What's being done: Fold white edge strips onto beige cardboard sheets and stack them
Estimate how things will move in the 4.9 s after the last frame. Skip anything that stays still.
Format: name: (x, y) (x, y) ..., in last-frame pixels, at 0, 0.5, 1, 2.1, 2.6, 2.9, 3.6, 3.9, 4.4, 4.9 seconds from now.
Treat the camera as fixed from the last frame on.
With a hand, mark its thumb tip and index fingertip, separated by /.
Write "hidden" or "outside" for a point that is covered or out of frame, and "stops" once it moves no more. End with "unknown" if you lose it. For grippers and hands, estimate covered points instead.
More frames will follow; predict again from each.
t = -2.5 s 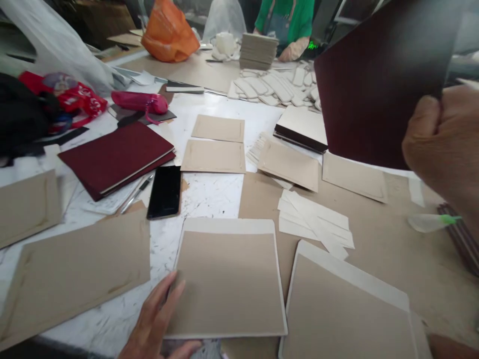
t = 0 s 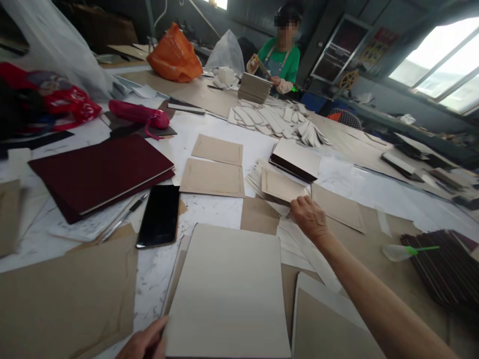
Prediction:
beige cardboard sheet: (284, 186) (329, 210) hidden (227, 298) (230, 307) (228, 302) (228, 305) (230, 306) stops
right hand: (298, 205)/(296, 207) (354, 264)/(349, 266) outside (284, 292)/(288, 312) (280, 310)/(291, 333) (278, 311)/(288, 331) (275, 312)/(286, 330) (275, 310)/(282, 326) (278, 311)/(282, 324) (278, 313)/(282, 326)

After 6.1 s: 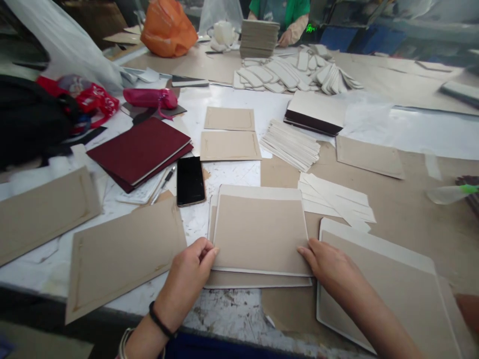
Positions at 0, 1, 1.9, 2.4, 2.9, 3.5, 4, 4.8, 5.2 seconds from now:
maroon cover with white backing: (260, 228) (254, 227) (255, 221) (258, 224) (254, 229) (262, 219) (267, 224) (250, 212) (247, 215)
beige cardboard sheet: (260, 232) (253, 230) (254, 223) (257, 227) (254, 233) (263, 221) (268, 227) (250, 216) (247, 218)
left hand: (216, 248)/(212, 260) (218, 250)/(211, 260) (214, 251)/(212, 258) (221, 255)/(246, 247) (222, 255)/(246, 246) (217, 255)/(247, 248) (204, 251)/(221, 231) (225, 215)/(228, 207) (218, 207)/(211, 195)
right hand: (301, 248)/(306, 257) (301, 247)/(305, 255) (301, 248)/(305, 253) (303, 249)/(309, 255) (263, 228)/(268, 203) (302, 210)/(301, 211) (318, 219)/(304, 211) (293, 201)/(293, 199) (298, 205)/(297, 204)

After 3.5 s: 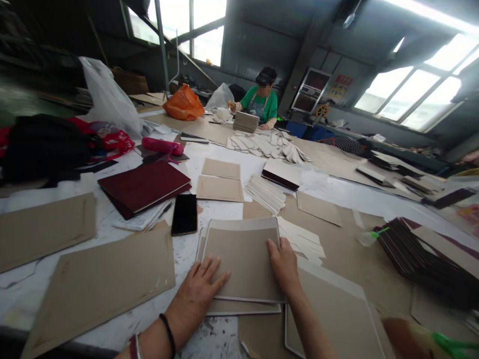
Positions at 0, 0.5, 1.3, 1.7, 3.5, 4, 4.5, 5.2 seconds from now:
maroon cover with white backing: (241, 259) (245, 263) (229, 253) (226, 256) (231, 264) stops
beige cardboard sheet: (241, 263) (245, 267) (229, 257) (226, 259) (232, 265) stops
maroon cover with white backing: (283, 171) (283, 171) (283, 171) (283, 171) (278, 168) (278, 159) (284, 179) (236, 232)
left hand: (203, 283)/(229, 276) (205, 261)/(213, 253) (215, 244)/(216, 238) (209, 236)/(202, 228) unknown
right hand: (271, 241)/(271, 243) (278, 242)/(271, 240) (266, 236)/(266, 235) (269, 239)/(269, 240) (283, 179)/(281, 179) (294, 167)/(296, 170) (310, 176)/(307, 187) (251, 262)/(242, 254)

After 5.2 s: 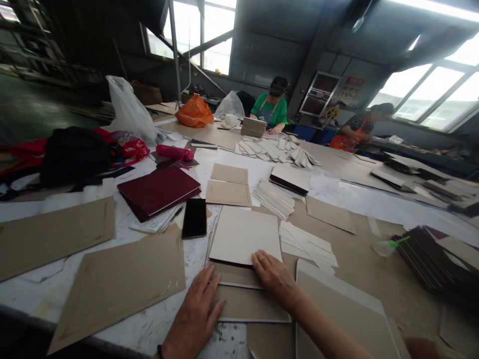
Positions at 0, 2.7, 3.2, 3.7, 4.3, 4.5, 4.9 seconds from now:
maroon cover with white backing: (245, 236) hidden hidden (261, 258) stops
beige cardboard sheet: (228, 193) hidden hidden hidden (249, 230) (245, 223) (250, 231)

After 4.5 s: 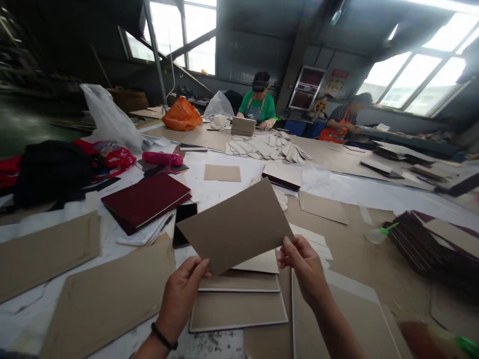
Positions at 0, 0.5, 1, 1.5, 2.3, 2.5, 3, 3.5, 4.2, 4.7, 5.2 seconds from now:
maroon cover with white backing: (258, 263) (258, 263) (258, 263) (258, 263) (240, 232) (240, 232) (240, 232) (240, 234) (244, 234) (243, 233) (239, 234)
beige cardboard sheet: (235, 226) (242, 232) (241, 237) (241, 237) (239, 241) stops
left hand: (210, 261)/(208, 270) (213, 240)/(209, 249) (214, 238)/(209, 248) (214, 238)/(208, 248) (213, 241)/(204, 250) (214, 241)/(205, 250) (214, 241)/(206, 250) (212, 241)/(207, 249) (216, 242)/(207, 251) (214, 242)/(207, 250) (211, 244)/(207, 250)
right hand: (285, 241)/(284, 249) (281, 242)/(290, 256) (272, 252)/(276, 266) (272, 253)/(276, 267) (272, 258)/(276, 273) stops

